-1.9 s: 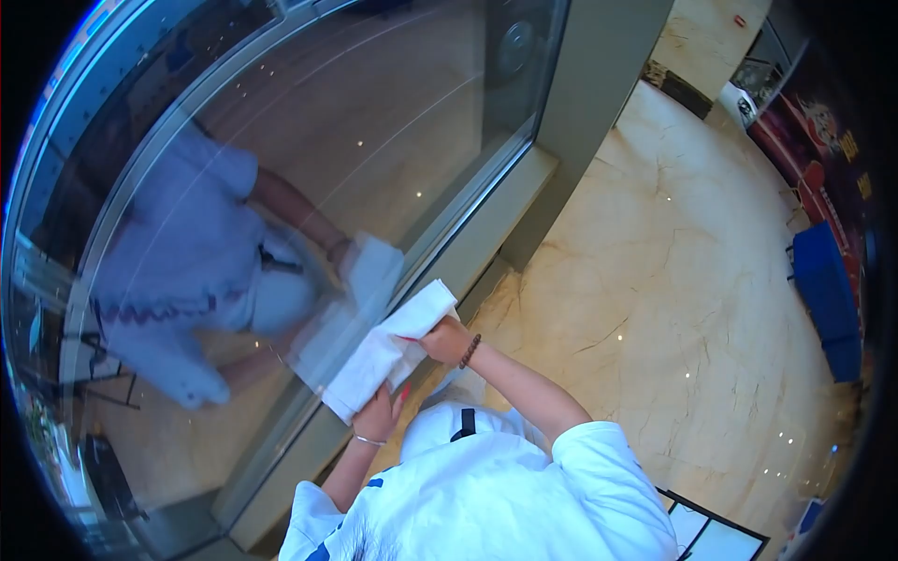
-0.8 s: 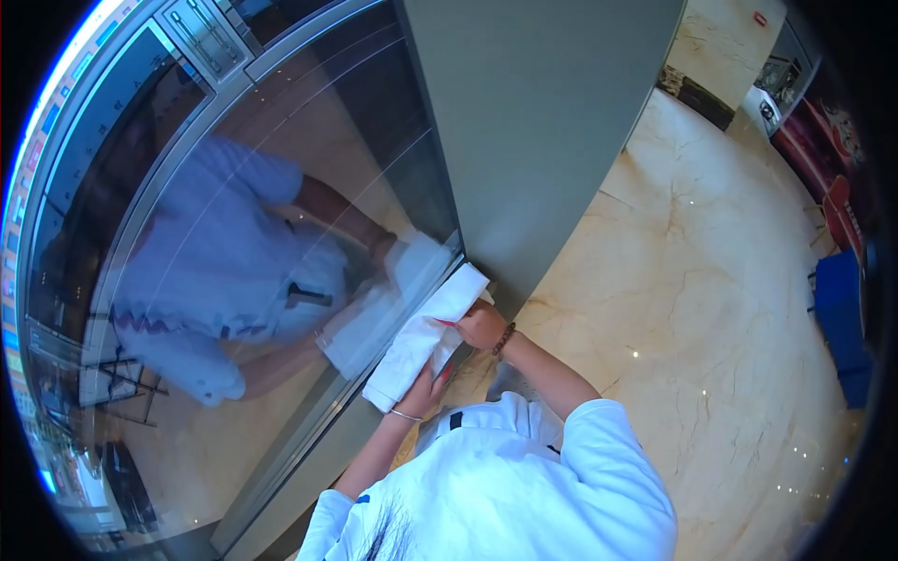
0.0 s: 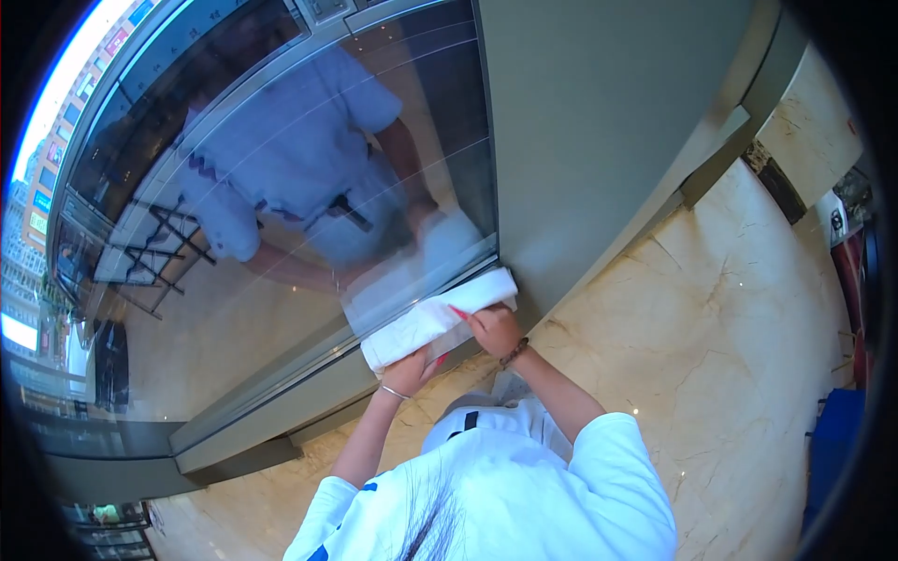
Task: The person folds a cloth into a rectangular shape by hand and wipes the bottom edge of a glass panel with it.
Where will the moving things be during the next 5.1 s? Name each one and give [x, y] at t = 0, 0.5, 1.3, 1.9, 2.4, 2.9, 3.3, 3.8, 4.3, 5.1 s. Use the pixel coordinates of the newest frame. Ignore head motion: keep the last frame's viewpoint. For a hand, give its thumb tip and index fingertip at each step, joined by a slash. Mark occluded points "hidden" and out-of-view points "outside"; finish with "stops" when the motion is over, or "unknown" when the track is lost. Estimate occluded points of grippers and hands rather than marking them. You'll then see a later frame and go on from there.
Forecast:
white cloth: [436, 317] [459, 356] [545, 327] [524, 293] [532, 314] [512, 310] [512, 299] [568, 331] [532, 300] [547, 287]
left hand: [436, 362]/[425, 334] [452, 393]/[449, 367] [525, 376]/[527, 351] [539, 343]/[515, 319] [520, 366]/[503, 347] [512, 351]/[493, 340] [512, 341]/[490, 327] [555, 373]/[530, 356] [533, 336]/[498, 327] [545, 327]/[522, 310]
right hand: [465, 320]/[468, 319] [497, 386]/[492, 374] [594, 356]/[591, 343] [566, 302]/[563, 294] [577, 321]/[569, 310] [554, 307]/[546, 298] [552, 290]/[545, 284] [625, 323]/[612, 318] [572, 299]/[563, 293] [585, 297]/[573, 286]

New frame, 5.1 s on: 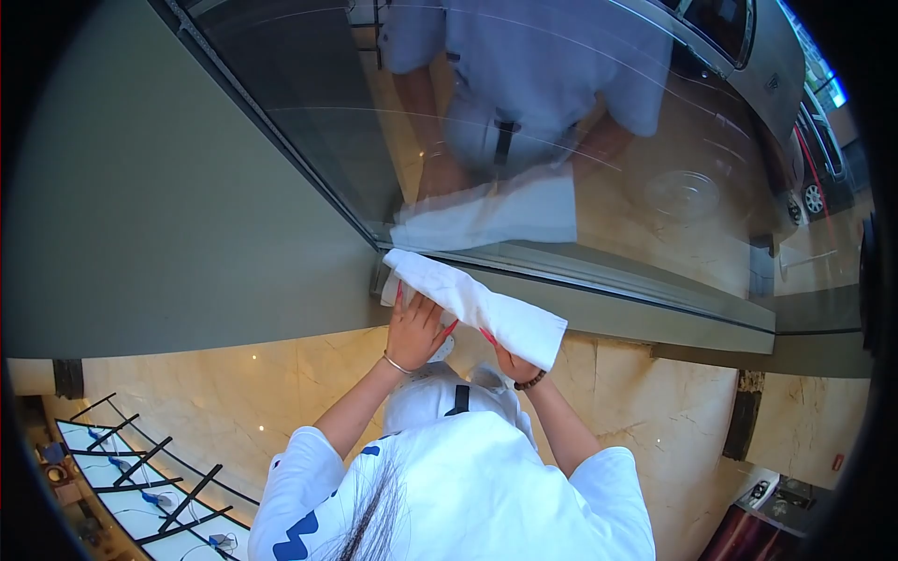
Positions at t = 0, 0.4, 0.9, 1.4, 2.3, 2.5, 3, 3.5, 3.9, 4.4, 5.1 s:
white cloth: [474, 304] [452, 311] [451, 297] [449, 283] [475, 310] [479, 308] [456, 293] [449, 292] [452, 294] [450, 333] [449, 337]
left hand: [446, 332]/[440, 301] [438, 333]/[419, 306] [429, 317]/[407, 291] [425, 316]/[403, 284] [469, 342]/[457, 311] [475, 348]/[469, 318] [443, 322]/[439, 294] [420, 315]/[420, 289] [417, 324]/[420, 299] [421, 364]/[421, 338] [420, 368]/[417, 340]
right hand: [494, 340]/[492, 322] [477, 346]/[470, 327] [479, 327]/[473, 310] [475, 305]/[473, 285] [493, 349]/[492, 327] [496, 349]/[495, 328] [488, 338]/[486, 319] [474, 326]/[468, 307] [474, 320]/[462, 303] [474, 361]/[463, 338] [472, 366]/[462, 344]

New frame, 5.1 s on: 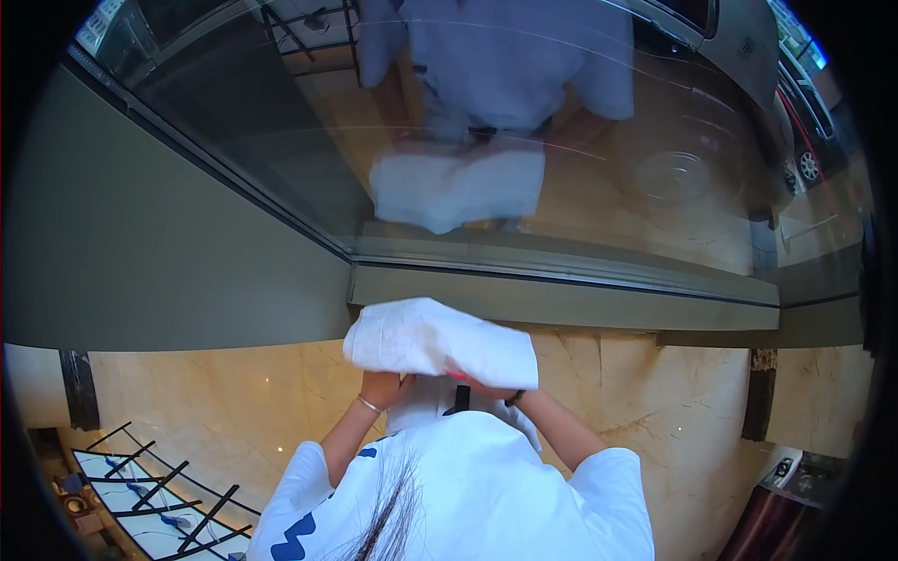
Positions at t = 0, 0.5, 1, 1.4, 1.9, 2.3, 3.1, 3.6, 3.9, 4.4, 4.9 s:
white cloth: [439, 344] [442, 299] [443, 296] [438, 302] [429, 295] [468, 286] [605, 285] [691, 296] [698, 297] [723, 299] [746, 355]
left hand: [415, 375]/[410, 348] [412, 326]/[405, 303] [385, 320]/[388, 309] [411, 335]/[407, 315] [402, 324]/[398, 302] [444, 319]/[441, 294] [562, 313]/[564, 285] [665, 324]/[659, 298] [678, 325]/[676, 299] [692, 319]/[689, 298] [724, 367]/[730, 355]
right hand: [461, 370]/[449, 349] [461, 324]/[450, 306] [471, 326]/[460, 305] [463, 330]/[456, 309] [447, 320]/[435, 303] [493, 308]/[485, 290] [625, 299]/[626, 288] [700, 306]/[702, 295] [709, 308]/[710, 299] [744, 314]/[745, 303] [752, 368]/[757, 359]

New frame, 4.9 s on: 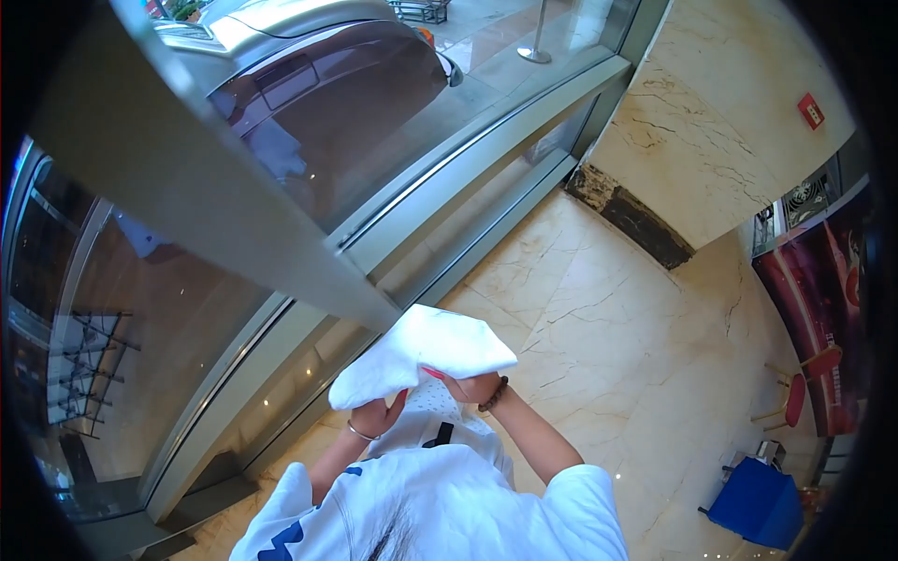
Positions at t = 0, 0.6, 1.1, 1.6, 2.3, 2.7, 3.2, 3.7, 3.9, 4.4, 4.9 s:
white cloth: [420, 351] [410, 217] [414, 198] [408, 206] [387, 250] [427, 217] [418, 239] [407, 236] [428, 212] [496, 149] [539, 122]
right hand: [435, 368]/[422, 354] [405, 239]/[399, 230] [402, 216]/[400, 209] [409, 213]/[402, 208] [399, 245]/[384, 233] [442, 217]/[428, 206] [439, 243]/[424, 228] [425, 235]/[410, 223] [444, 209]/[435, 198] [512, 155]/[503, 147] [556, 123]/[549, 116]

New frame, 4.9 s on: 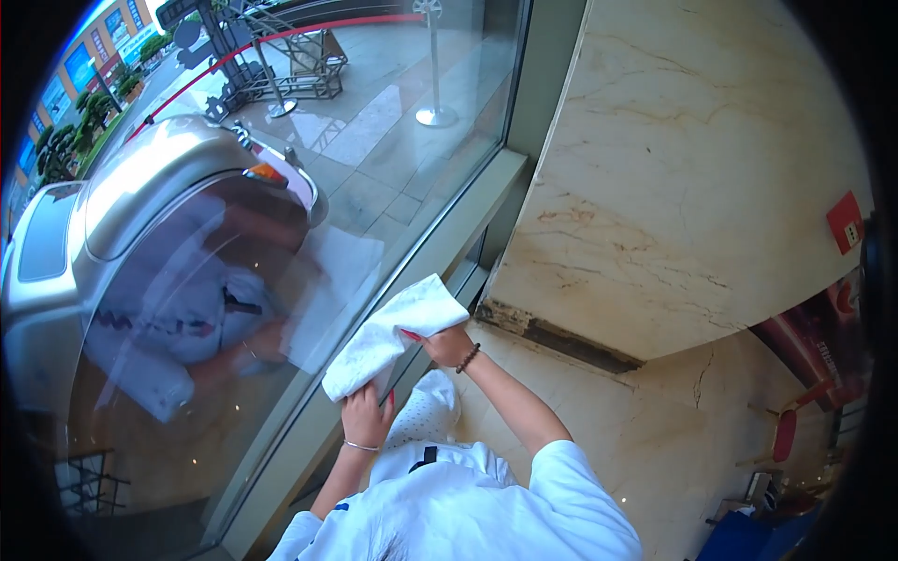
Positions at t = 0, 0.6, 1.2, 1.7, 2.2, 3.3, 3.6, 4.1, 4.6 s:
white cloth: [393, 332] [451, 252] [475, 228] [403, 238] [301, 303] [310, 412] [344, 493] [374, 524] [325, 534]
left hand: [391, 400]/[370, 376] [455, 313]/[441, 282] [485, 279]/[473, 265] [426, 287]/[402, 271] [400, 332]/[374, 329] [387, 429]/[378, 441] [364, 460]/[361, 469] [376, 506]/[370, 512] [335, 522]/[324, 528]
right hand: [415, 334]/[405, 321] [480, 237]/[479, 237] [473, 208]/[474, 197] [381, 256]/[375, 242] [333, 330]/[318, 320] [322, 406]/[299, 409] [335, 477]/[334, 484] [382, 516]/[376, 527] [335, 527]/[324, 533]

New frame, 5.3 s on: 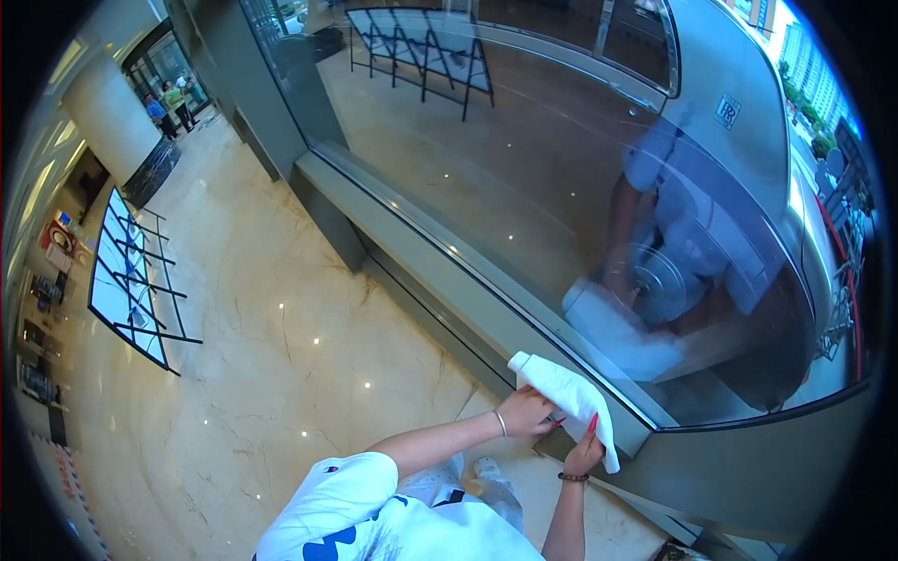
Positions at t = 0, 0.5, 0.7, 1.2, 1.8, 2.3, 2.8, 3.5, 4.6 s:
white cloth: [570, 398] [557, 367] [562, 374] [568, 384] [466, 312] [412, 295] outside outside [768, 527]
left hand: [550, 423]/[553, 399] [534, 392]/[540, 359] [539, 401]/[547, 367] [543, 424]/[553, 387] [442, 345]/[450, 311] [391, 324]/[401, 291] outside/[504, 553] outside [758, 536]/[763, 524]
right hand: [589, 425]/[596, 411] [567, 396]/[574, 378] [577, 401]/[583, 384] [585, 419]/[593, 402] [478, 336]/[478, 315] [406, 317]/[412, 299] outside unknown

